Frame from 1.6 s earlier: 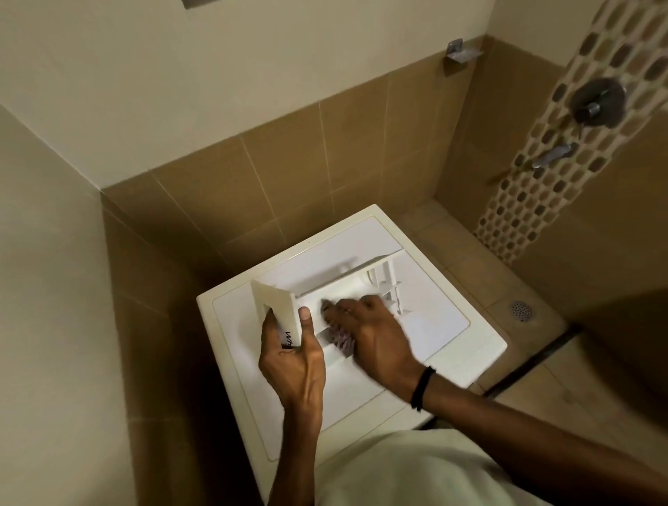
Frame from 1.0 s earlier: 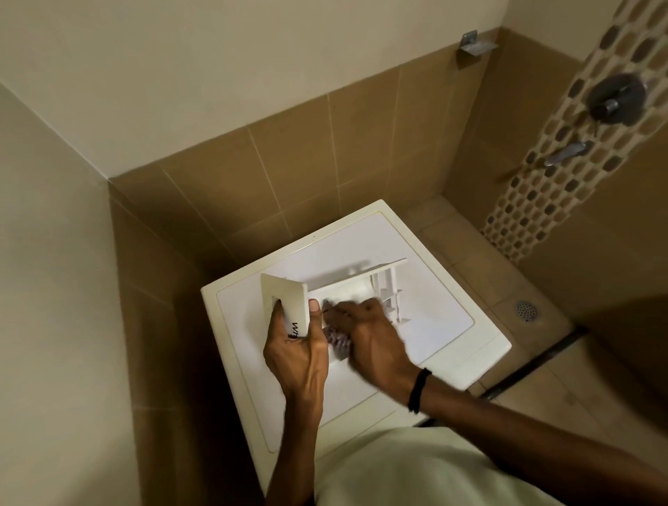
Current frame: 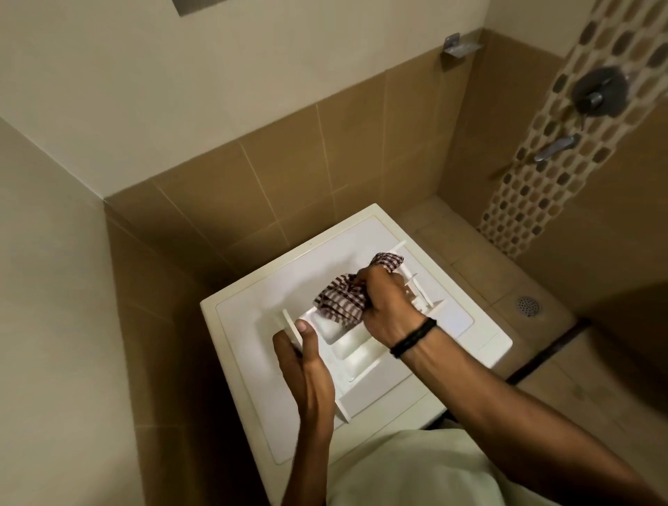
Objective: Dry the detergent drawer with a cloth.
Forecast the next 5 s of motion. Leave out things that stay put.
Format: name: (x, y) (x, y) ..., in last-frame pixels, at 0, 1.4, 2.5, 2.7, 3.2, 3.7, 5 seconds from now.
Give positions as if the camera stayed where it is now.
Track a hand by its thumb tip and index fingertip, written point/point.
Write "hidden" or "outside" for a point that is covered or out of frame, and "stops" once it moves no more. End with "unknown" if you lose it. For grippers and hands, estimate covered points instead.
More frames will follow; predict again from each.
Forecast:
white plastic detergent drawer: (355, 332) (363, 313) (343, 331) (339, 340) (340, 325) (374, 319) (346, 333)
maroon and white checkered cloth: (348, 295) (313, 310) (373, 314) (374, 336) (434, 297) (334, 303) (368, 313)
left hand: (304, 320)/(305, 321) (305, 308)/(302, 307) (324, 319)/(301, 310) (303, 320)/(297, 321) (289, 322)/(288, 326) (315, 317)/(311, 316) (298, 322)/(302, 327)
right hand: (351, 289)/(348, 280) (314, 324)/(316, 330) (369, 336)/(368, 315) (384, 336)/(354, 320) (441, 310)/(417, 278) (326, 331)/(307, 309) (375, 332)/(359, 299)

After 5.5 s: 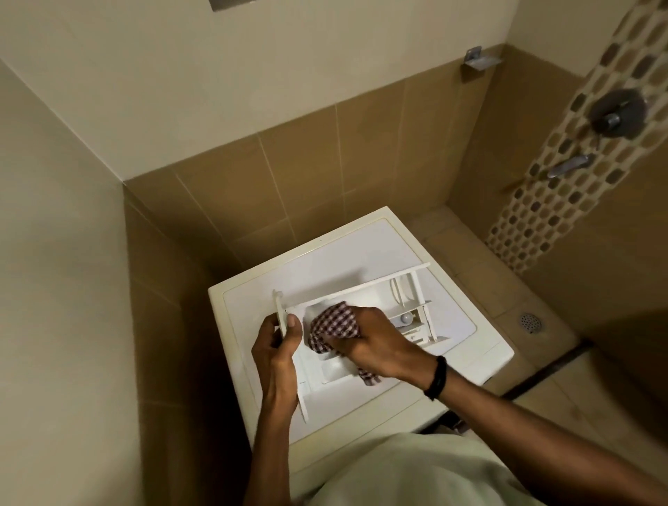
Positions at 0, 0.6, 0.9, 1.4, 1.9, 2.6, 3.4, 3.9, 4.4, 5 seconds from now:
white plastic detergent drawer: (355, 318) (330, 324) (334, 333) (336, 340) (338, 334) (339, 320) (355, 307) (374, 309) (358, 316) (313, 281)
maroon and white checkered cloth: (334, 329) (452, 271) (410, 289) (416, 305) (411, 302) (473, 274) (310, 314) (316, 324) (339, 367) (358, 376)
left hand: (297, 314)/(301, 316) (260, 314)/(273, 334) (265, 315)/(274, 347) (266, 316)/(267, 348) (265, 307)/(265, 346) (266, 306)/(273, 344) (283, 291)/(294, 330) (302, 292)/(313, 318) (300, 291)/(310, 320) (258, 293)/(272, 310)
right hand: (327, 341)/(320, 335) (449, 255)/(440, 254) (412, 302)/(386, 272) (398, 310)/(386, 290) (398, 314)/(391, 304) (466, 268)/(455, 248) (310, 320)/(297, 304) (315, 319)/(309, 318) (336, 376)/(319, 372) (368, 375)/(352, 365)

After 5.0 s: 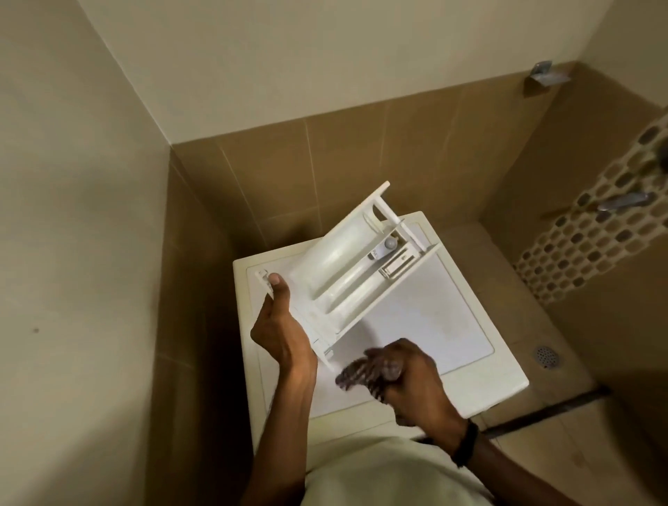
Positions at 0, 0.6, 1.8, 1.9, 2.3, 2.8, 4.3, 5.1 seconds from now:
white plastic detergent drawer: (342, 271) (367, 280) (331, 274) (327, 276) (326, 277) (331, 279) (325, 282) (309, 284)
maroon and white checkered cloth: (368, 373) (414, 308) (354, 369) (379, 336) (377, 334) (374, 353) (370, 321) (372, 300)
left hand: (287, 274)/(298, 292) (309, 308)/(280, 305) (326, 283)/(314, 264) (322, 285)/(312, 266) (320, 282)/(309, 268) (313, 284)/(321, 275) (314, 293)/(318, 292) (298, 285)/(295, 277)
right hand: (379, 375)/(365, 362) (395, 289)/(408, 308) (366, 375)/(341, 365) (390, 341)/(368, 327) (382, 351)/(357, 334) (380, 366)/(354, 347) (350, 361)/(372, 312) (350, 342)/(360, 287)

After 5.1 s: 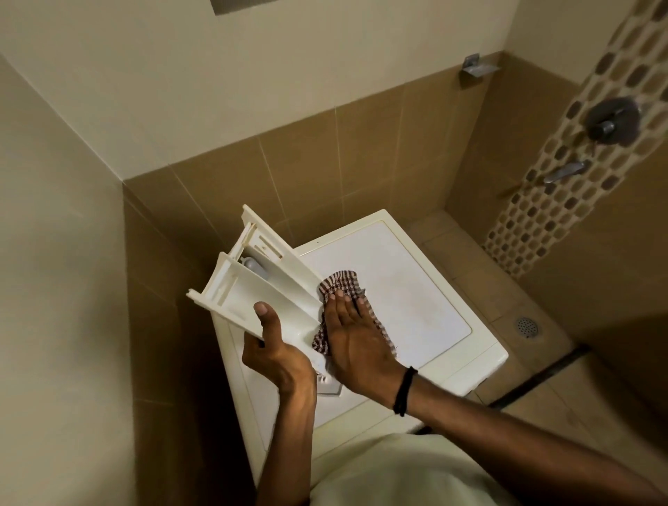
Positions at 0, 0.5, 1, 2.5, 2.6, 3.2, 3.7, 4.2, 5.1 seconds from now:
white plastic detergent drawer: (277, 297) (270, 301) (268, 308) (274, 318) (267, 317) (261, 296) (261, 299) (272, 299) (295, 299)
maroon and white checkered cloth: (344, 303) (316, 359) (413, 300) (373, 364) (377, 356) (350, 374) (360, 344) (372, 340) (389, 356)
left hand: (266, 301)/(262, 294) (251, 306)/(249, 304) (234, 307)/(245, 302) (305, 298)/(254, 310) (295, 298)/(246, 310) (304, 304)/(248, 308) (306, 302)/(248, 302) (316, 305)/(262, 296) (319, 310)/(293, 295)
right hand: (330, 347)/(331, 291) (338, 403)/(304, 369) (409, 294)/(395, 277) (351, 341)/(355, 339) (359, 337)/(360, 329) (360, 370)/(333, 359) (387, 351)/(351, 338) (379, 366)/(345, 346) (388, 345)/(368, 325)

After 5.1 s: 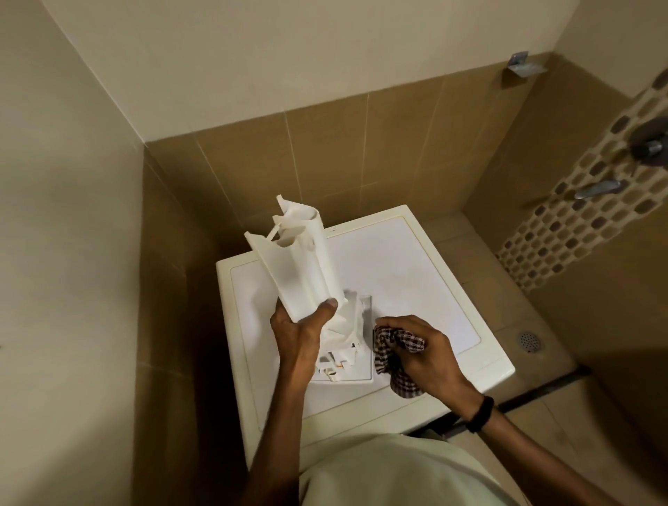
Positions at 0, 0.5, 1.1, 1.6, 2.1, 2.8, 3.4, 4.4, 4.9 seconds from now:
white plastic detergent drawer: (310, 287) (316, 289) (335, 290) (339, 294) (328, 305) (325, 315) (309, 318) (302, 312) (302, 305)
maroon and white checkered cloth: (398, 358) (360, 331) (361, 355) (360, 376) (381, 342) (421, 351) (415, 356) (397, 360) (359, 396)
left hand: (333, 302)/(308, 283) (340, 298)/(316, 280) (351, 303)/(340, 284) (359, 315)/(348, 299) (343, 323)/(338, 296) (332, 341)/(309, 309) (314, 332)/(302, 308) (308, 328)/(302, 317) (314, 324)/(305, 312)
right hand: (398, 346)/(381, 323) (370, 350)/(346, 330) (363, 365)/(345, 344) (354, 371)/(339, 351) (379, 356)/(370, 325) (412, 320)/(415, 310) (395, 325)/(400, 312) (382, 374)/(356, 366) (371, 394)/(349, 393)

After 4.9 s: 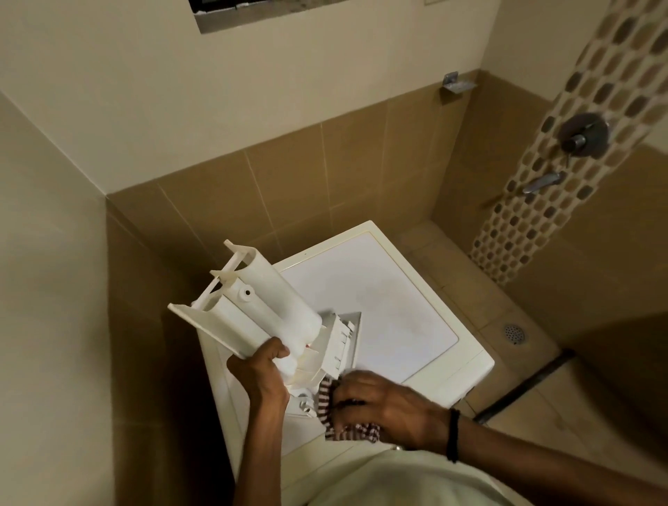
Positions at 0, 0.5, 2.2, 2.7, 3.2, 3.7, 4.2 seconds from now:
white plastic detergent drawer: (273, 331) (274, 330) hidden (258, 327) (307, 331) (324, 345) (319, 330)
maroon and white checkered cloth: (342, 412) (347, 397) (350, 368) (369, 377) (373, 388) (390, 362) (354, 308)
right hand: (354, 408)/(331, 411) (353, 384)/(339, 380) (355, 396)/(336, 364) (369, 332)/(367, 333) (359, 327)/(347, 333) (360, 317)/(353, 317) (346, 327)/(345, 321)

